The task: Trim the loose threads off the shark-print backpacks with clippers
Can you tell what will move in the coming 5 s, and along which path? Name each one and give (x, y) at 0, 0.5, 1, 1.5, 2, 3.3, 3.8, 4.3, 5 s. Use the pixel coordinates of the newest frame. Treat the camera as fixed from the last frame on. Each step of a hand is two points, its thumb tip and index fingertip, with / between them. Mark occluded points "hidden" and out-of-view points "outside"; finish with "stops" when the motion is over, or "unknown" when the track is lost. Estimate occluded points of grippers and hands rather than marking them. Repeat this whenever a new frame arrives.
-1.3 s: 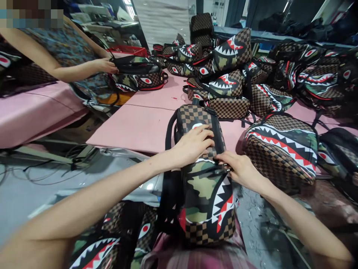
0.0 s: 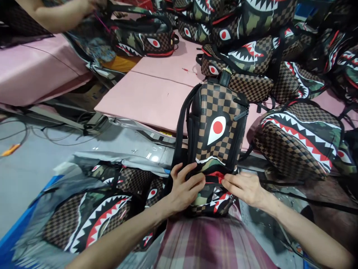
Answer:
checkered shark-print backpack: (214, 148) (212, 148) (211, 148) (212, 151) (212, 149) (199, 141) (166, 161) (219, 146) (211, 154)
small metal thread clippers: (229, 202) (228, 206) (227, 205) (227, 208) (230, 205) hidden hidden (231, 169) (213, 214)
left hand: (199, 181)/(204, 184) (195, 192)/(202, 186) (195, 182)/(202, 180) (214, 171)/(206, 172) (218, 160)/(213, 164) (184, 155)/(184, 153) unknown
right hand: (229, 185)/(222, 184) (226, 189)/(217, 188) (221, 186)/(222, 186) (222, 186)/(223, 190) (229, 184)/(224, 188) (244, 158)/(237, 151) (203, 150)/(199, 144) (237, 157)/(226, 148) (217, 198)/(204, 195)

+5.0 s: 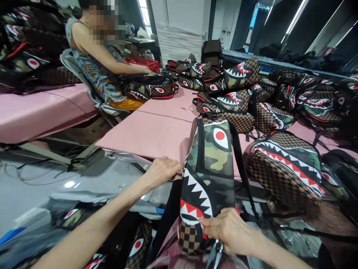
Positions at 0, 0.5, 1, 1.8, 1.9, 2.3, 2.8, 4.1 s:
checkered shark-print backpack: (209, 183) (214, 183) (216, 181) (218, 176) (214, 176) (215, 172) (212, 166) (219, 127)
small metal thread clippers: (215, 254) (238, 215) (230, 205) (229, 221) (221, 233) (226, 248) (224, 230) (226, 192)
left hand: (180, 164)/(181, 166) (207, 163)/(214, 160) (225, 180)/(243, 167) (215, 195)/(211, 222) (213, 194)/(213, 221) (215, 216)/(211, 210) (208, 201)/(208, 206) (200, 145)/(202, 143)
right hand: (218, 233)/(204, 231) (236, 206)/(220, 194) (234, 201)/(228, 196) (230, 208)/(223, 211) (223, 213)/(219, 217) (231, 228)/(221, 220) (226, 211)/(216, 205) (221, 187)/(213, 184)

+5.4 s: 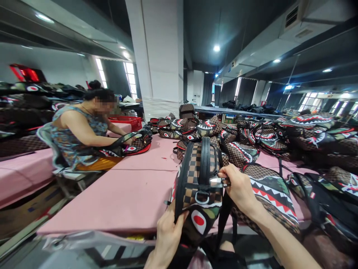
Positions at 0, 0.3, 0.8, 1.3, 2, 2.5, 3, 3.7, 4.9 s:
checkered shark-print backpack: (200, 188) (209, 198) (199, 179) (194, 181) (193, 188) (200, 188) (201, 190) (193, 179) (196, 182)
small metal thread clippers: (219, 182) (238, 153) (230, 170) (223, 163) (225, 145) (217, 144) (210, 144) (240, 154) (210, 208)
left hand: (185, 211)/(186, 200) (184, 210)/(189, 203) (211, 184)/(211, 169) (213, 176)/(206, 166) (201, 167)/(197, 151) (209, 177)/(205, 163) (207, 190)/(199, 191) (204, 153)/(196, 161) (192, 165)/(181, 176)
right hand: (223, 173)/(221, 176) (241, 157)/(237, 156) (227, 165)/(225, 167) (227, 159)/(223, 159) (212, 145)/(207, 147) (203, 153)/(199, 153) (204, 152)/(207, 156) (228, 152)/(224, 158) (208, 200)/(213, 206)

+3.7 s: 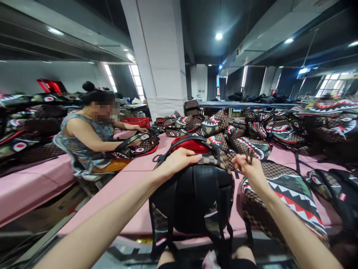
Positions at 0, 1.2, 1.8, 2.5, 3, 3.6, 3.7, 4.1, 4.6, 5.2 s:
checkered shark-print backpack: (192, 191) (195, 197) (216, 196) (203, 206) (197, 208) (204, 251) (202, 244) (200, 247) (197, 242) (198, 242)
small metal thread clippers: (249, 157) (214, 230) (259, 176) (245, 186) (240, 186) (270, 191) (259, 169) (219, 211) (221, 213) (229, 235)
left hand: (204, 159)/(196, 167) (189, 175)/(176, 189) (184, 197)/(180, 176) (197, 205)/(200, 212) (193, 219)/(188, 229) (164, 209)/(184, 199) (171, 167)/(187, 166) (185, 209)/(196, 212) (183, 222)/(195, 227) (177, 264)/(189, 264)
right hand: (234, 156)/(230, 162) (210, 219)/(217, 227) (249, 176)/(259, 181) (234, 185)/(238, 189) (229, 184)/(235, 190) (246, 187)/(237, 182) (237, 164)/(234, 166) (211, 210)/(220, 214) (213, 218)/(221, 223) (220, 243)/(231, 251)

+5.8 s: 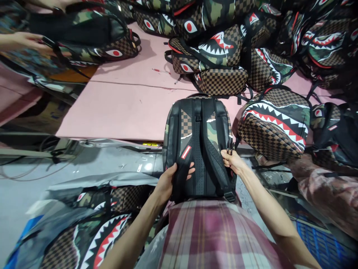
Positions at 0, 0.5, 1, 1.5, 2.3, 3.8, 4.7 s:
checkered shark-print backpack: (198, 149) (198, 151) (199, 151) (200, 151) (206, 132) (201, 136) (198, 134)
small metal thread clippers: (230, 147) (230, 151) (232, 150) (246, 129) hidden hidden hidden
left hand: (178, 163)/(188, 162) (204, 169)/(191, 152) (219, 164)/(219, 166) (181, 127)/(185, 128) (232, 85)/(222, 87) (166, 96)/(167, 104) (191, 93)/(192, 95)
right hand: (220, 153)/(227, 157) (219, 156)/(228, 161) (221, 155)/(227, 161) (234, 130)/(235, 131) unknown

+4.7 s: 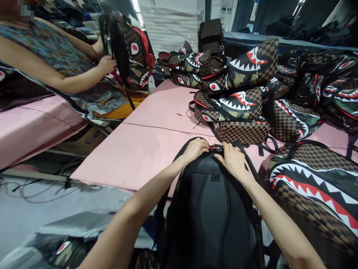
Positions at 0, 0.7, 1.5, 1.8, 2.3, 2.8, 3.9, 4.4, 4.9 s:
checkered shark-print backpack: (213, 209) (213, 209) (210, 207) (209, 206) (204, 224) (200, 252) (211, 244) (211, 252) (216, 234)
small metal thread clippers: hidden hidden (213, 141) (202, 137) (205, 134) (216, 164) (233, 187) (231, 237) (244, 251)
left hand: (208, 150)/(210, 150) (207, 148)/(208, 151) (189, 141)/(190, 143) (185, 152)/(188, 156) (144, 206)/(157, 205) (141, 221)/(149, 220) (220, 178)/(214, 170) unknown
right hand: (218, 155)/(222, 147) (215, 151)/(216, 151) (206, 142)/(205, 139) (194, 140)/(194, 142) (197, 137)/(199, 139) (209, 162)/(206, 161) (237, 187)/(230, 187) (235, 222)/(232, 230) (245, 236)/(230, 234)

